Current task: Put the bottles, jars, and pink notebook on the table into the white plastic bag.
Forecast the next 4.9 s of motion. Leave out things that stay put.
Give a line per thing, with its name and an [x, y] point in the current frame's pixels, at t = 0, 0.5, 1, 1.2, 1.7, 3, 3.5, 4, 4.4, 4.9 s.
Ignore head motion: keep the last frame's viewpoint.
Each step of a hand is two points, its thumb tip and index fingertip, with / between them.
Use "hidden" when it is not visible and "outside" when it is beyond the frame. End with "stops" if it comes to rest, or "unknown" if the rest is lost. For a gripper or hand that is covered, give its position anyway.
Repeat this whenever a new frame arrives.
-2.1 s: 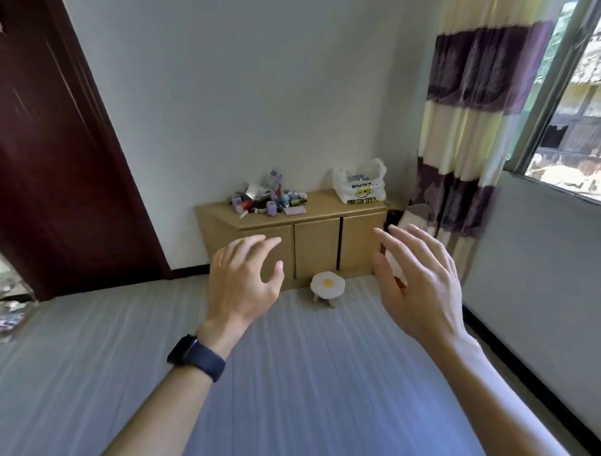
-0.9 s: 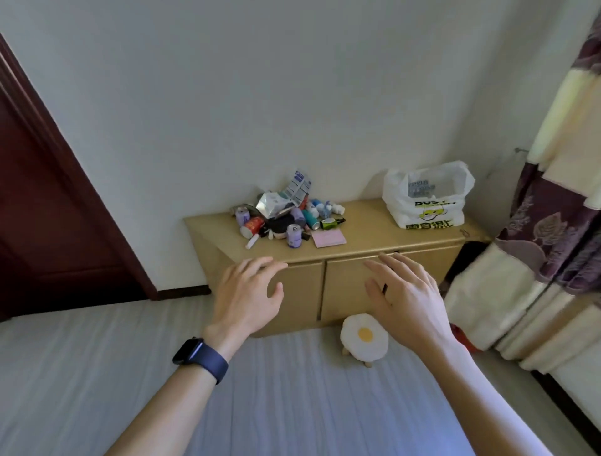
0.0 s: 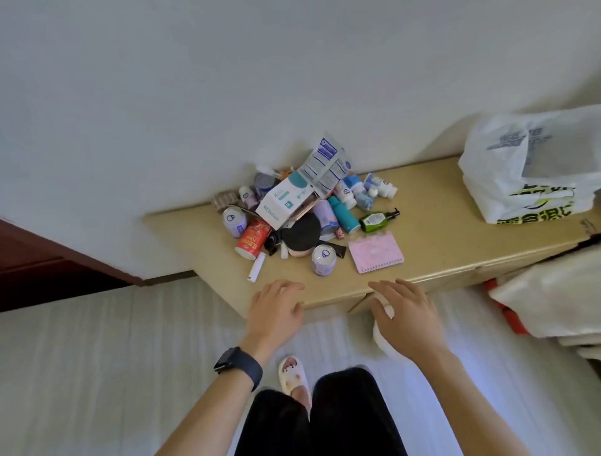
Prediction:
purple drink can: [323, 260] [323, 260] [323, 274] [323, 275] [322, 277] outside [586, 137] [526, 160] [541, 164] [564, 170]
pink spiral notebook: [376, 252] [370, 250] [372, 259] [372, 258] [376, 263] outside outside [548, 164] [548, 167] [543, 170]
left hand: [298, 301]/[304, 283] [327, 267]/[320, 241] [330, 281]/[318, 260] [330, 282]/[316, 261] [329, 282]/[315, 259] outside outside/[571, 134] [531, 166]/[506, 150] [533, 164]/[517, 164] [563, 173]/[543, 168]
right hand: [376, 303]/[371, 286] [367, 254]/[370, 238] [370, 272]/[377, 240] [370, 273]/[378, 242] [363, 272]/[396, 250] outside outside [560, 145]/[548, 147] [567, 155]/[550, 148] outside

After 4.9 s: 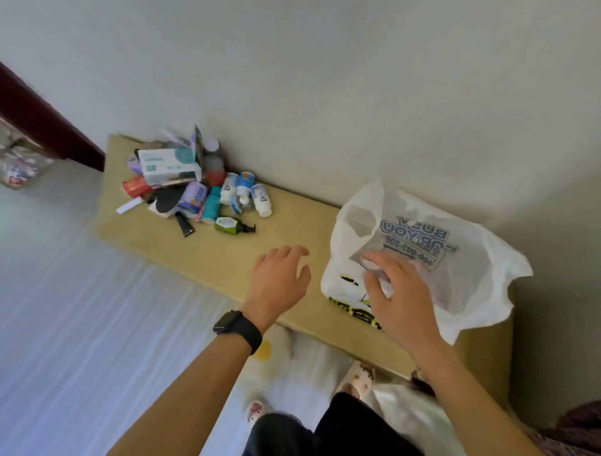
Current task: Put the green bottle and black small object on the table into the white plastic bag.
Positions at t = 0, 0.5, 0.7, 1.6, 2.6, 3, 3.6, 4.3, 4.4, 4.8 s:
green pump bottle: [231, 226] [231, 226] [231, 226] [231, 226] [230, 228] [225, 245] [133, 373] [203, 368] [226, 361] [350, 309]
small black tube: [184, 224] [184, 224] [184, 224] [184, 224] [184, 242] [166, 240] [157, 316] [223, 330] [237, 322] [331, 269]
left hand: [307, 264]/[307, 250] [109, 352]/[120, 330] [60, 350]/[70, 328] [120, 244]/[130, 231] [160, 242]/[170, 235] [151, 238]/[154, 233] [139, 327]/[138, 331] [197, 348]/[204, 353] [212, 339]/[223, 346] [328, 272]/[323, 284]
right hand: [370, 272]/[362, 255] [167, 340]/[162, 321] [133, 337]/[129, 320] [191, 239]/[205, 225] [209, 231]/[233, 230] [203, 257]/[209, 265] [96, 410]/[83, 415] [185, 404]/[171, 390] [212, 394]/[207, 376] [359, 334]/[335, 335]

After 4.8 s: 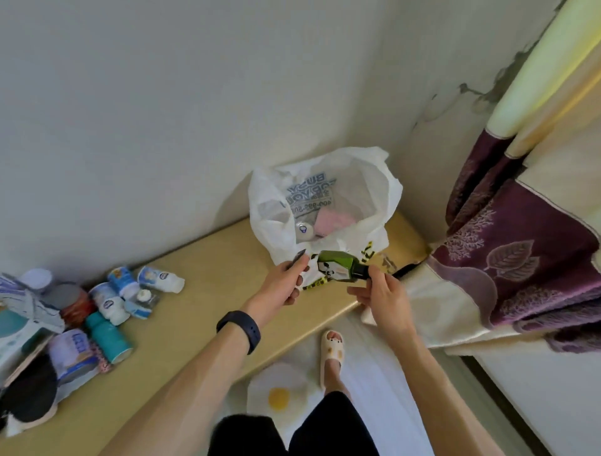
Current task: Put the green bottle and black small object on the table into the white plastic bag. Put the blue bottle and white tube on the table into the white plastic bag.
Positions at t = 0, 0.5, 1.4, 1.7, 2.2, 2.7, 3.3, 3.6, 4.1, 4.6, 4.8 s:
green pump bottle: [340, 266] [341, 193] stops
small black tube: [297, 259] [310, 197] [316, 216] stops
teal bottle: [109, 338] [109, 338] [109, 338] [109, 338] [106, 331] [143, 360] [127, 397] [105, 384] [268, 283] [392, 230] [397, 233]
slim white tube: outside outside outside outside outside outside outside [103, 387] [241, 260] [303, 184] [303, 219]
left hand: [306, 257]/[309, 271] [317, 204]/[311, 192] [244, 240]/[253, 232] [137, 348]/[142, 334] outside/[67, 432] outside outside [60, 419]/[51, 384] [222, 251]/[220, 237] [318, 184]/[315, 176] [305, 205]/[306, 180]
right hand: [372, 266]/[362, 285] [351, 176]/[357, 188] [289, 219]/[287, 207] [172, 311]/[168, 299] [97, 351]/[125, 335] [133, 395]/[159, 362] [106, 427]/[123, 415] [86, 413]/[104, 382] [254, 289]/[255, 280] [383, 222]/[375, 226] [387, 222]/[380, 229]

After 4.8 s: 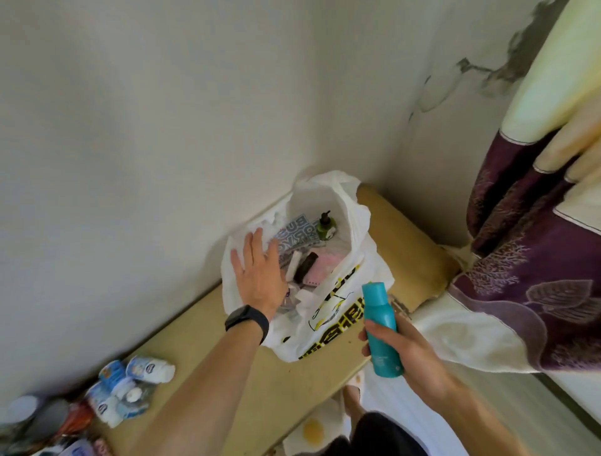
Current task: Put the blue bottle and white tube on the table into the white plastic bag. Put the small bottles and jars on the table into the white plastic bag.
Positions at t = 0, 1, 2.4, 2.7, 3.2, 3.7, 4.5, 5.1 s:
teal bottle: [382, 329] [336, 303] [313, 300] stops
white bottle with pale blue label: [150, 369] [150, 369] [152, 364] [182, 359] [223, 449] [224, 424] [335, 339] [315, 256]
small light blue container: [131, 408] [131, 408] [131, 408] [131, 408] [140, 407] [151, 418] [309, 270] [320, 256]
white printed plastic bag: [308, 265] [321, 273] [312, 277] stops
left hand: [277, 274]/[273, 242] [271, 348]/[260, 312] outside outside [107, 426]/[119, 398] [132, 436]/[129, 435] [292, 288]/[284, 271] [271, 330]/[275, 316]
right hand: [363, 325]/[361, 319] [329, 319]/[332, 298] [147, 390]/[146, 359] [173, 390]/[186, 368] outside [213, 450]/outside [354, 349]/[348, 368] [305, 260]/[320, 245]

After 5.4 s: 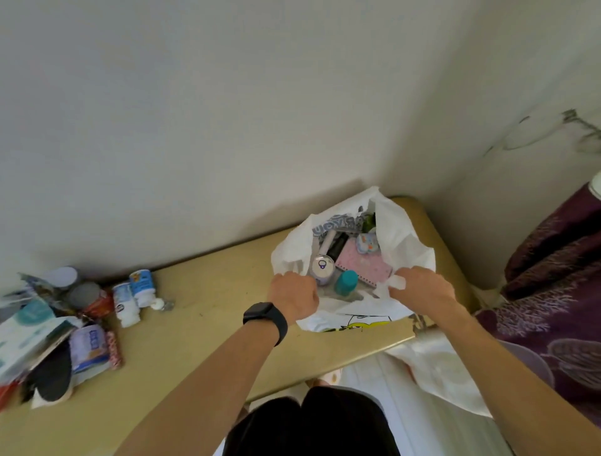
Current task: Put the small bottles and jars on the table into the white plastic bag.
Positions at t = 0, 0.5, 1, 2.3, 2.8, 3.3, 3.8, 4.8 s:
tiny clear bottle with white cap: [161, 305] [161, 305] [161, 305] [210, 345] [244, 369] [236, 362] [281, 317] [401, 298]
white bottle with round logo: [126, 304] [126, 304] [126, 304] [126, 304] [134, 311] [167, 329] [236, 271] [347, 257]
left hand: [314, 289]/[309, 291] [303, 289]/[320, 265] [250, 297]/[251, 273] [125, 342]/[118, 313] [144, 346]/[148, 321] [167, 364]/[174, 344] [227, 292]/[228, 286] [343, 261]/[334, 268]
right hand: [388, 284]/[397, 278] [386, 285]/[395, 249] [315, 271]/[312, 256] [207, 347]/[208, 340] [242, 374]/[244, 364] [221, 364]/[232, 353] [260, 325]/[269, 310] [384, 297]/[398, 287]

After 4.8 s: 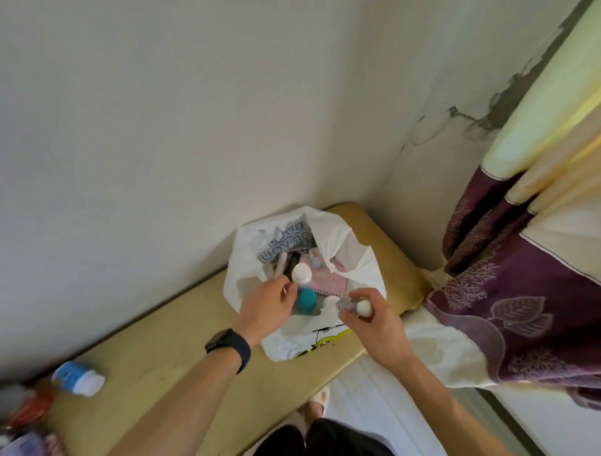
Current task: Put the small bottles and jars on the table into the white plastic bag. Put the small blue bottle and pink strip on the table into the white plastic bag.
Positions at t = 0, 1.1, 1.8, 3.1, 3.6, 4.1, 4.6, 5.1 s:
tiny clear bottle with white cap: [356, 307] [300, 327] [300, 327] [300, 327] [300, 327] hidden hidden hidden
small blue bottle with white cap: [78, 379] [78, 379] [78, 379] [194, 425] [193, 429] [305, 362] [367, 363] [315, 315]
pink patterned stick: [54, 445] [54, 445] [54, 445] outside [140, 438] [258, 304] [260, 299] [262, 294]
left hand: [295, 284]/[289, 293] [286, 351]/[285, 352] outside/[107, 455] outside [120, 454]/[123, 451] [243, 311]/[249, 302] [278, 259]/[271, 259] [257, 336]/[248, 300]
right hand: [341, 311]/[351, 296] [320, 314]/[322, 302] [160, 418]/[154, 407] outside/[186, 438] [194, 436]/[183, 419] [321, 366]/[302, 349] [384, 372]/[365, 345] [320, 320]/[325, 307]

